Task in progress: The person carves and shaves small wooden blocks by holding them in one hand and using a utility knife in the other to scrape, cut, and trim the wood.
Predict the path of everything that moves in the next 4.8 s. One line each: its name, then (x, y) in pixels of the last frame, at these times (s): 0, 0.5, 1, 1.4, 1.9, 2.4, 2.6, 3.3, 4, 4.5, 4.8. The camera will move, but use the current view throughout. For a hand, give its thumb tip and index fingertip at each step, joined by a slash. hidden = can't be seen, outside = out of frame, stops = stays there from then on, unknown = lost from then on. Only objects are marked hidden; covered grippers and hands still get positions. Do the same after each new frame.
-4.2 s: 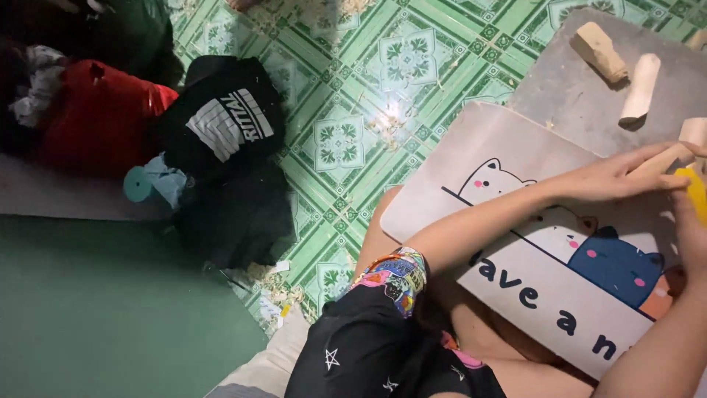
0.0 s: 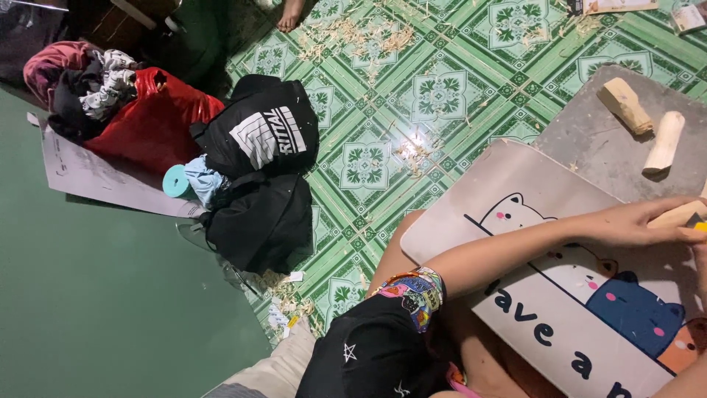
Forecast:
small pale wooden block: (677, 216) (676, 218) (678, 219) (666, 217) (627, 223) (627, 228) (621, 230) (617, 234) (619, 233) (616, 232) (610, 220)
yellow utility knife: hidden hidden outside (705, 248) (656, 253) (645, 260) (642, 258) (636, 262) (636, 261) (635, 260) (644, 249)
left hand: (689, 235)/(706, 226) (687, 237)/(704, 226) (684, 239)/outside (683, 235)/(702, 222) (640, 241)/(663, 218) (641, 248)/(661, 225) (635, 246)/(658, 228) (633, 248)/(649, 234) (633, 248)/(650, 231) (627, 247)/(645, 229) (626, 236)/(626, 213)

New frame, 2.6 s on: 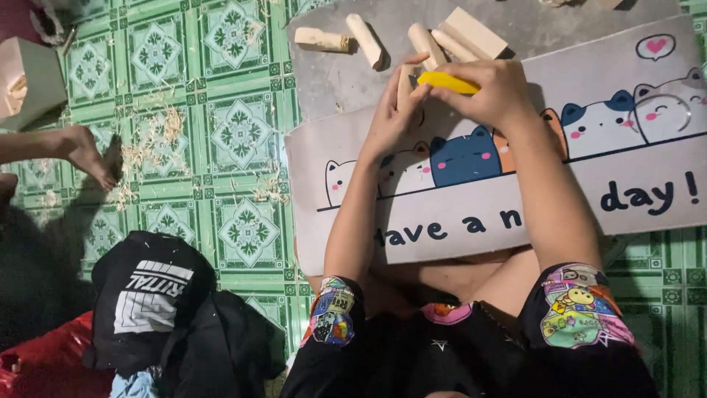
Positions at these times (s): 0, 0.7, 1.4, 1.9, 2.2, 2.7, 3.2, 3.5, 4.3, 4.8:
small pale wooden block: (407, 86) (409, 91) (408, 90) (409, 89) (407, 74) (412, 38) (411, 35) (419, 39) (425, 35) (425, 41)
yellow utility knife: (446, 82) (448, 88) (446, 87) (446, 87) (445, 70) (460, 9) (482, 21) (482, 20) (475, 22) (482, 19)
left hand: (425, 88)/(424, 55) (426, 90)/(426, 65) (426, 89)/(423, 64) (426, 90)/(421, 64) (425, 76)/(413, 54) (429, 41)/(429, 11) (429, 43)/(430, 10) (434, 46)/(441, 11) (439, 50)/(436, 2) (442, 47)/(442, 15)
right hand: (431, 89)/(441, 68) (429, 94)/(438, 74) (428, 94)/(439, 73) (428, 93)/(438, 72) (430, 80)/(443, 59) (463, 27)/(455, 24) (469, 32)/(463, 26) (468, 28)/(470, 19) (465, 31)/(467, 19) (476, 29)/(474, 24)

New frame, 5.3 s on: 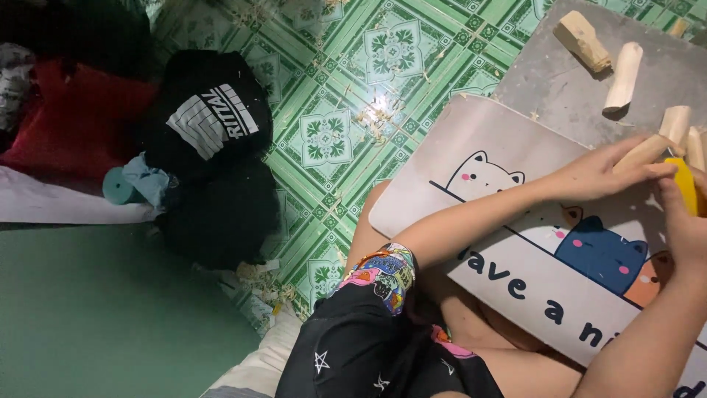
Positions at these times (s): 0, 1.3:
small pale wooden block: (643, 154) (646, 168)
yellow utility knife: (684, 185) (668, 207)
right hand: (661, 178)/(676, 169) (652, 193)/(682, 184)

